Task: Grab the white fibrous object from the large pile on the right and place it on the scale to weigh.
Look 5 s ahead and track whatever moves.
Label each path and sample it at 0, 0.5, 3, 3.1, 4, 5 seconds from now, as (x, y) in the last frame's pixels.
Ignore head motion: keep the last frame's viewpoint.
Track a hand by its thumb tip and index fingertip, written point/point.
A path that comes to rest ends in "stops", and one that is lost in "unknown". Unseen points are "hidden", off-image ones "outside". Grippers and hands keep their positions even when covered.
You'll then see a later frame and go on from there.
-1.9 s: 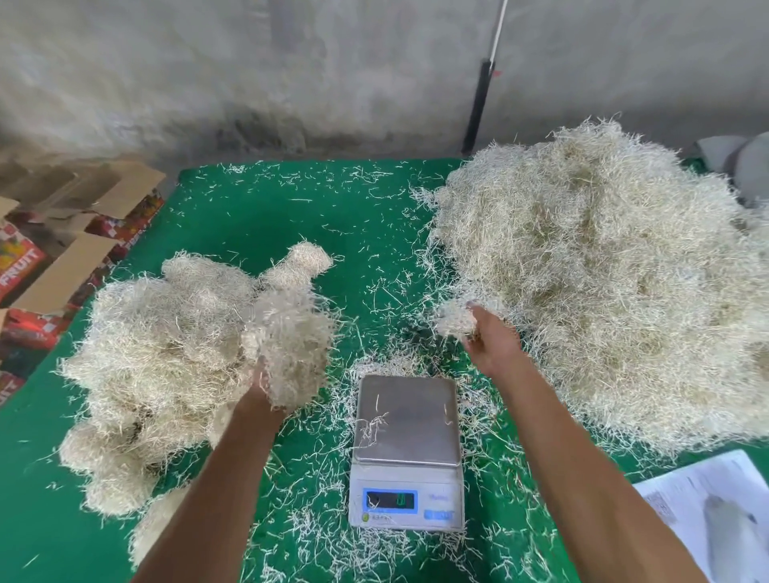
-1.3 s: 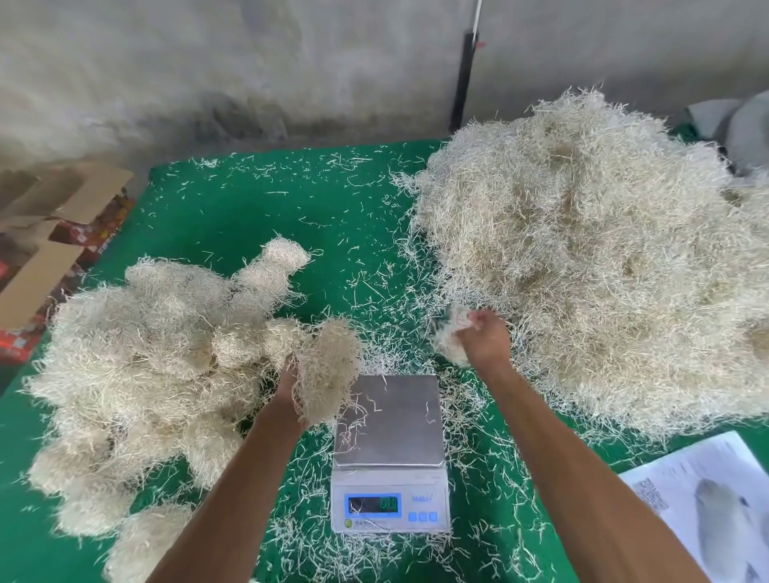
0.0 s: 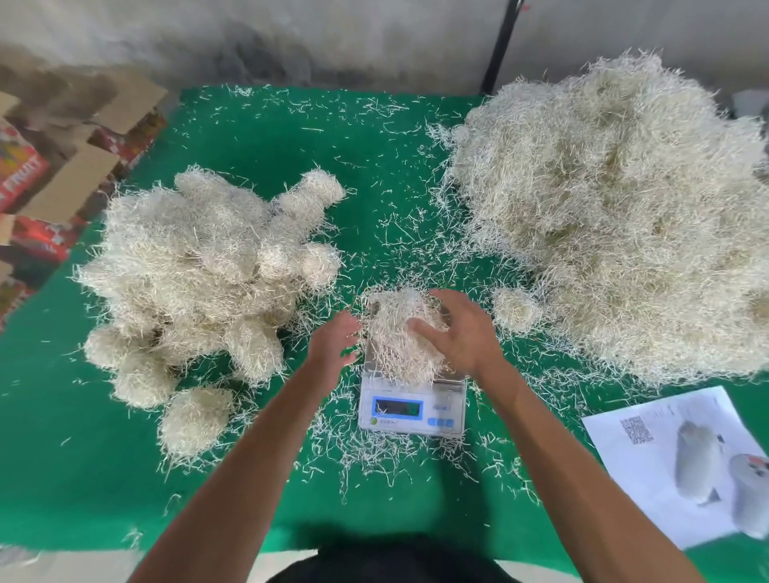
white fiber bundle: (402, 334) (404, 336) hidden hidden (374, 296) (412, 321)
left hand: (353, 337)/(359, 321) (344, 321)/(353, 319) unknown
right hand: (409, 319)/(431, 288) (409, 338)/(436, 297) (424, 259)/(449, 236) (399, 294)/(400, 255) (452, 263)/(449, 273) (452, 308)/(467, 308)

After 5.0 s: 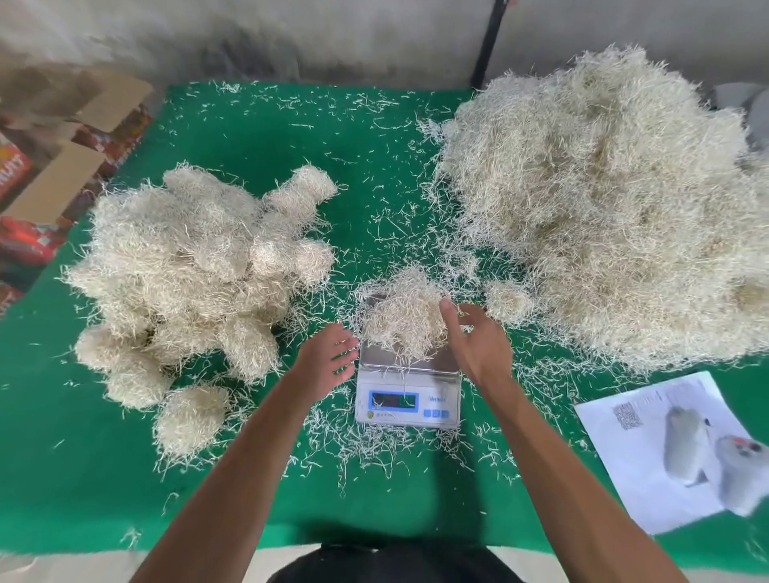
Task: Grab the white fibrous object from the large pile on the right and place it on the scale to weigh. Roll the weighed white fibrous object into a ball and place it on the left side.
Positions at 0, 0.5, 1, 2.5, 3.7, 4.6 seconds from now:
left hand: (352, 353)/(355, 339) (341, 335)/(354, 339) (326, 343)/(336, 344) (348, 294)/(353, 297) (350, 326)/(354, 326) (371, 270)/(368, 275)
right hand: (446, 301)/(461, 301) (446, 302)/(470, 301) (441, 284)/(461, 289) (455, 221)/(458, 208) (454, 302)/(449, 292) (403, 293)/(398, 304)

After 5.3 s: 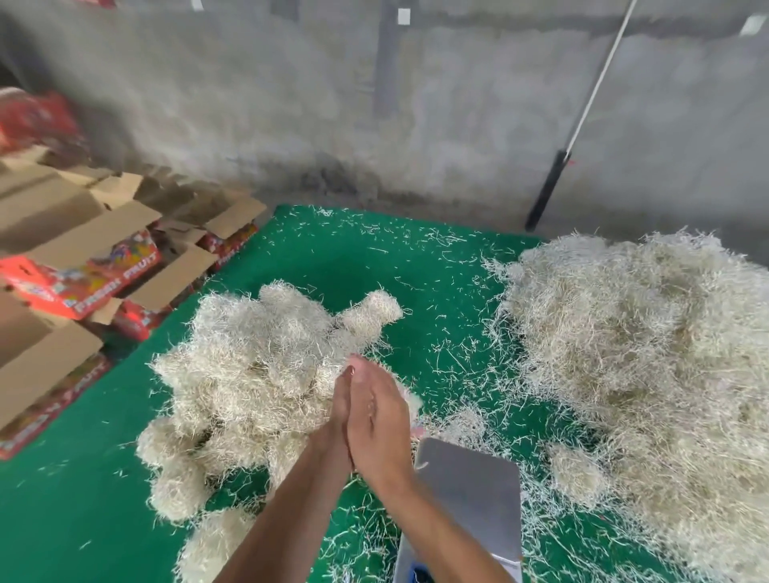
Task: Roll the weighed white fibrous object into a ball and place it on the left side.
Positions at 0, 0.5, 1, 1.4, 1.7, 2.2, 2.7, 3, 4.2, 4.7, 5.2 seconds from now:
white fiber bundle: (413, 425) (375, 383) (370, 404) (350, 434) (228, 416) (225, 492) hidden hidden hidden hidden hidden
small white fiber ball: (577, 474) (577, 474) (577, 474) (577, 474) (577, 474) (577, 474) (577, 474) (577, 474) (425, 345) (427, 339) (438, 343)
large loose white fiber clump: hidden hidden hidden hidden hidden hidden hidden (679, 459) (491, 389) (487, 374) (503, 372)
left hand: (373, 354)/(379, 356) (378, 352)/(392, 366) (375, 399)/(395, 405) (348, 386)/(363, 414) (253, 391)/(241, 403) (428, 422)/(416, 408) (609, 457)/(588, 413) (672, 446)/(661, 411) (443, 394)/(431, 356) (467, 357)/(433, 343) (480, 410)/(482, 363)
right hand: (357, 374)/(345, 359) (385, 372)/(376, 349) (366, 389)/(358, 379) (355, 432)/(345, 406) (372, 453)/(361, 447) (443, 449)/(440, 444) (639, 450)/(643, 444) (654, 465)/(668, 463) (482, 429)/(524, 408) (527, 414)/(559, 395) (532, 379)/(548, 370)

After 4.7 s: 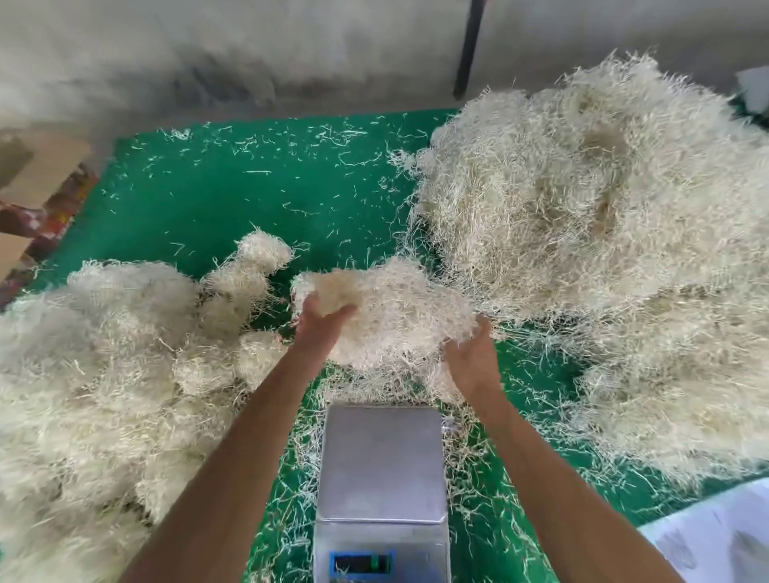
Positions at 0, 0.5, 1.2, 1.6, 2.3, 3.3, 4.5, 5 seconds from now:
large loose white fiber clump: (390, 315) (405, 312) (404, 302) (416, 324) (379, 326) (383, 318) (373, 321) (386, 334)
wispy white fiber tuft: hidden hidden hidden hidden hidden (477, 302) (499, 292) (540, 223)
left hand: (358, 305)/(320, 293) (389, 360)/(383, 302) (390, 336)/(373, 303) (404, 338)/(385, 324) (478, 302)/(431, 264) (347, 318)/(338, 307) (326, 308)/(333, 275) (347, 359)/(355, 319)
right hand: (446, 345)/(480, 313) (434, 317)/(459, 294) (477, 312)/(491, 309) (464, 299)/(491, 301) (486, 272)/(486, 280) (472, 276)/(509, 267) (491, 263)/(508, 252) (533, 195)/(522, 195)

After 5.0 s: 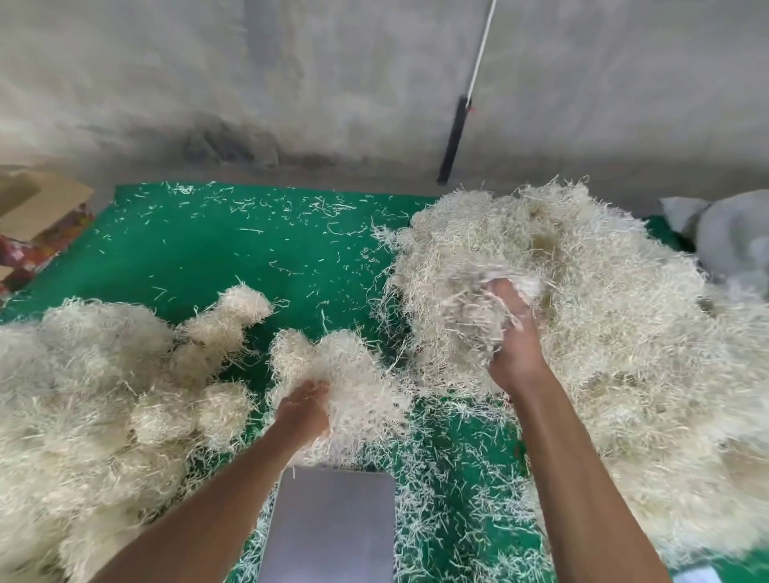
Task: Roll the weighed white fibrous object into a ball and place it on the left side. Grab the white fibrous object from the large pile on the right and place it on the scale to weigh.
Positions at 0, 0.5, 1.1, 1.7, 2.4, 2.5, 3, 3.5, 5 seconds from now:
large loose white fiber clump: (351, 394) (305, 461) (305, 461) (305, 461) (305, 461) (305, 461) (328, 369) (328, 374) (340, 393)
white fiber bundle: hidden (362, 342) (342, 490) (336, 500) (336, 500) (336, 500) (336, 500) (347, 500) (310, 551)
left hand: (309, 417)/(322, 377) (356, 414)/(322, 357) (316, 506)/(287, 518) (254, 510)/(258, 488) (258, 479)/(261, 470) (263, 459)/(268, 468) (322, 366)/(342, 392) (360, 426)/(327, 440) outside/(278, 507)
right hand: (480, 284)/(474, 281) (386, 338)/(350, 344) (402, 457)/(396, 459) (395, 480)/(387, 481) (378, 458)/(368, 461) (378, 444)/(368, 445) (351, 364)/(352, 371) (361, 380)/(360, 376) (303, 507)/(293, 537)

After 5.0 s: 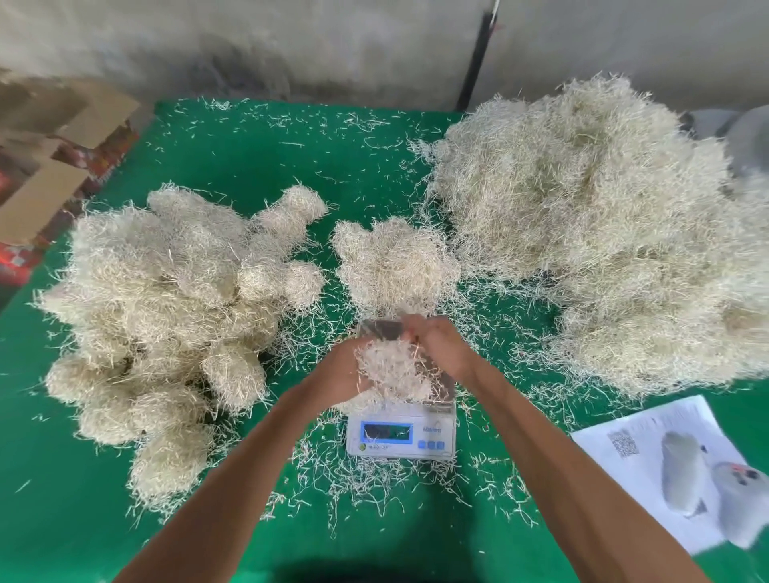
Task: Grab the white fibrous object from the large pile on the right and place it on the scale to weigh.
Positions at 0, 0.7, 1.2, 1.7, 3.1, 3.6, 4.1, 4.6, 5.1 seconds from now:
large loose white fiber clump: (402, 269) (402, 269) (402, 269) (402, 269) (402, 269) (402, 269) (402, 269) (402, 269) (406, 249)
white fiber bundle: (392, 369) (390, 335) (393, 354) (391, 356) hidden (146, 363) (126, 379) hidden hidden
left hand: (368, 386)/(366, 338) (366, 355)/(352, 321) (366, 340)/(352, 326) (367, 350)/(351, 333) unknown
right hand: (400, 316)/(391, 341) (393, 348)/(413, 301) (419, 321)/(431, 307) (408, 332)/(430, 312) unknown

